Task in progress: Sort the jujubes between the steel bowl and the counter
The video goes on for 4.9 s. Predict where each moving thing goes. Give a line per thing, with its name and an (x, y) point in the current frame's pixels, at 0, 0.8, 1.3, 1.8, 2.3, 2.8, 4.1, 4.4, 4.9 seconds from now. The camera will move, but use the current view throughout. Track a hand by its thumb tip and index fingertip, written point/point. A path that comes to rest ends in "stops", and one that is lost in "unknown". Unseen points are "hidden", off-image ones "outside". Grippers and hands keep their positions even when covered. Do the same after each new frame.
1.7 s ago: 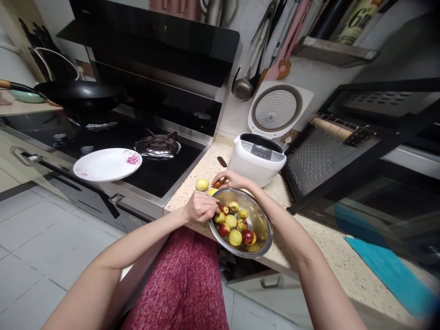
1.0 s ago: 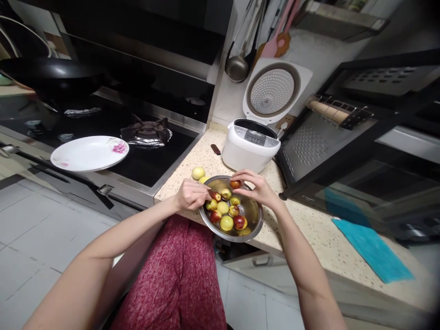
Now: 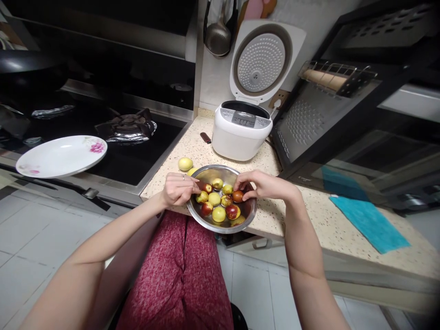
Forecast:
large pale yellow jujube: (185, 164) (185, 164) (185, 164) (188, 166) (187, 164) (186, 161) (222, 181) (221, 189) (211, 183)
large yellow-green jujube: (192, 171) (192, 171) (192, 171) (192, 171) (192, 171) (192, 171) hidden hidden (183, 166)
left hand: (190, 191)/(200, 195) (178, 163)/(193, 164) (182, 165)/(194, 168) (185, 162)/(195, 166) (190, 165)/(194, 161) (187, 167)/(192, 156) (197, 169)/(206, 161) (196, 174)/(206, 168) (188, 173)/(192, 161)
right hand: (238, 200)/(235, 195) (237, 203)/(233, 197) (240, 202)/(234, 199) (238, 203)/(234, 200) (228, 180)/(225, 181) (222, 180)/(217, 181) (222, 192)/(217, 175) (223, 199)/(216, 183) (210, 194)/(204, 178)

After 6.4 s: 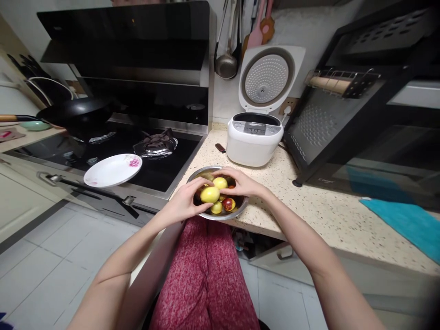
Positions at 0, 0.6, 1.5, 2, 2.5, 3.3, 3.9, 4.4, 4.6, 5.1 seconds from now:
steel bowl: (217, 192) (217, 192) (217, 192) (217, 192) (217, 192) (241, 186) (243, 181) (236, 175) (233, 173) (227, 170)
reddish-brown jujube: (255, 198) (255, 198) (255, 198) (255, 198) (255, 198) (253, 183) (259, 179) (247, 173) (243, 170) (234, 170)
large pale yellow jujube: (220, 183) (220, 184) (222, 178) (221, 181) (221, 181) (241, 175) (245, 172) hidden hidden hidden
large yellow-green jujube: (210, 194) (211, 195) (216, 193) (215, 193) (214, 192) (238, 187) (238, 182) (224, 175) (219, 172) hidden
left hand: (213, 203)/(215, 188) (213, 203)/(214, 190) (215, 199)/(217, 187) (214, 198)/(216, 186) (191, 175)/(196, 167) (204, 163)/(210, 155) (226, 180)/(225, 162) (233, 194)/(227, 161) (231, 192)/(225, 160) (229, 190)/(219, 160)
right hand: (218, 192)/(211, 176) (219, 196)/(217, 180) (223, 188)/(219, 175) (221, 184)/(216, 174) (234, 166)/(233, 168) (253, 180)/(256, 181) (262, 175)/(267, 178) unknown

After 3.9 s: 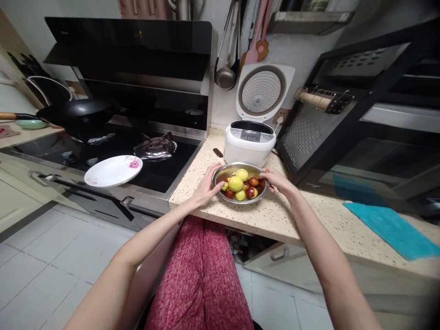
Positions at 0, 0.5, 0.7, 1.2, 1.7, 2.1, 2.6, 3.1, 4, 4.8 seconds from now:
steel bowl: (240, 183) (231, 178) (228, 176) (221, 174) (220, 172) (223, 173) (239, 178) (245, 178) (259, 178) (227, 163)
reddish-brown jujube: (254, 182) (244, 176) (240, 173) (233, 173) (230, 172) hidden hidden hidden hidden hidden
large yellow-green jujube: (235, 184) (223, 178) (217, 175) hidden hidden hidden hidden hidden hidden hidden
left hand: (224, 182)/(223, 166) (230, 195)/(225, 164) (229, 193)/(223, 164) (226, 192)/(217, 164) (225, 192)/(215, 164) (227, 194)/(219, 167) (238, 197)/(233, 170) (238, 196)/(234, 173) (236, 199)/(234, 174) (184, 164)/(194, 157)

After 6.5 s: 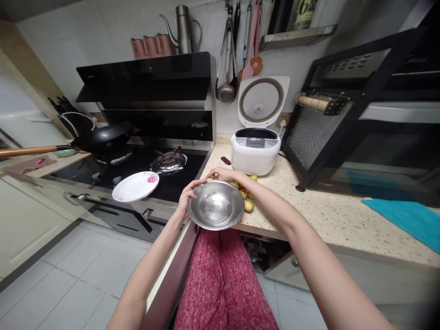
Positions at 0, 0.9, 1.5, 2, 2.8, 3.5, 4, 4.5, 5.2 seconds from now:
small green jujube: (254, 178) (254, 178) (254, 178) (254, 178) (255, 180) (255, 173) (236, 197) (236, 212) (224, 208)
left hand: (195, 197)/(205, 182) (194, 212)/(208, 207) (198, 220)/(208, 209) (196, 217)/(207, 207) stops
right hand: (214, 185)/(207, 184) (222, 200)/(217, 193) (226, 203)/(219, 199) (260, 176)/(254, 176) (257, 183)/(253, 183) (256, 179)/(251, 173) (235, 203)/(229, 196) (235, 212)/(232, 213) (237, 202)/(235, 203)

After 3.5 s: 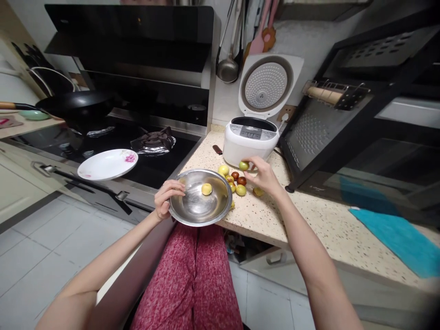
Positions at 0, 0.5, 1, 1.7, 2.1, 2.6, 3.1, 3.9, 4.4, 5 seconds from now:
small green jujube: (244, 165) (217, 189) (214, 206) (202, 199) (189, 200) (201, 207) (201, 210) (194, 211) (201, 212) (188, 195)
round yellow jujube: (241, 190) (241, 190) (241, 190) (241, 190) (241, 190) (241, 193) (241, 188) (223, 194) (213, 206) (209, 209)
right hand: (244, 172)/(240, 165) (216, 196)/(211, 187) (214, 205)/(212, 205) (218, 194)/(216, 196) (236, 174)/(235, 176) (238, 191)/(238, 189) (240, 195)/(237, 188) (224, 201)/(217, 192) (220, 201)/(211, 205) (213, 206)/(207, 207)

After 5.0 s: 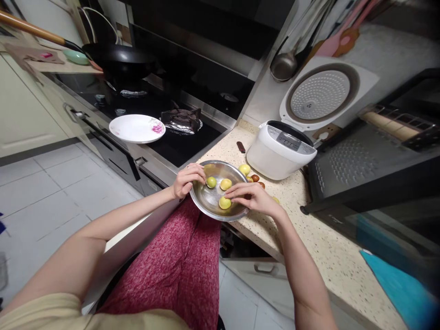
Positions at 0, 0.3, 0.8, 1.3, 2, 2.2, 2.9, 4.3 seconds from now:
round yellow jujube: (225, 203) (224, 197) (225, 195) (225, 196) (222, 196) (221, 196) (223, 194) (223, 191)
yellow jujube with red patch: (276, 200) (276, 200) (276, 200) (273, 201) (212, 188) (210, 189) (210, 187) (211, 185)
left hand: (191, 185)/(204, 187) (192, 185)/(204, 187) (191, 185)/(204, 187) (191, 185)/(203, 186) (192, 186)/(204, 187) (191, 186)/(203, 188) (189, 185)/(206, 181) (180, 173)/(194, 180)
right hand: (230, 201)/(223, 200) (235, 197)/(229, 196) (269, 186)/(266, 188) (270, 208)/(269, 201) (212, 195)/(207, 185) (209, 196)/(205, 188) (252, 173)/(250, 174) (245, 208)/(241, 199)

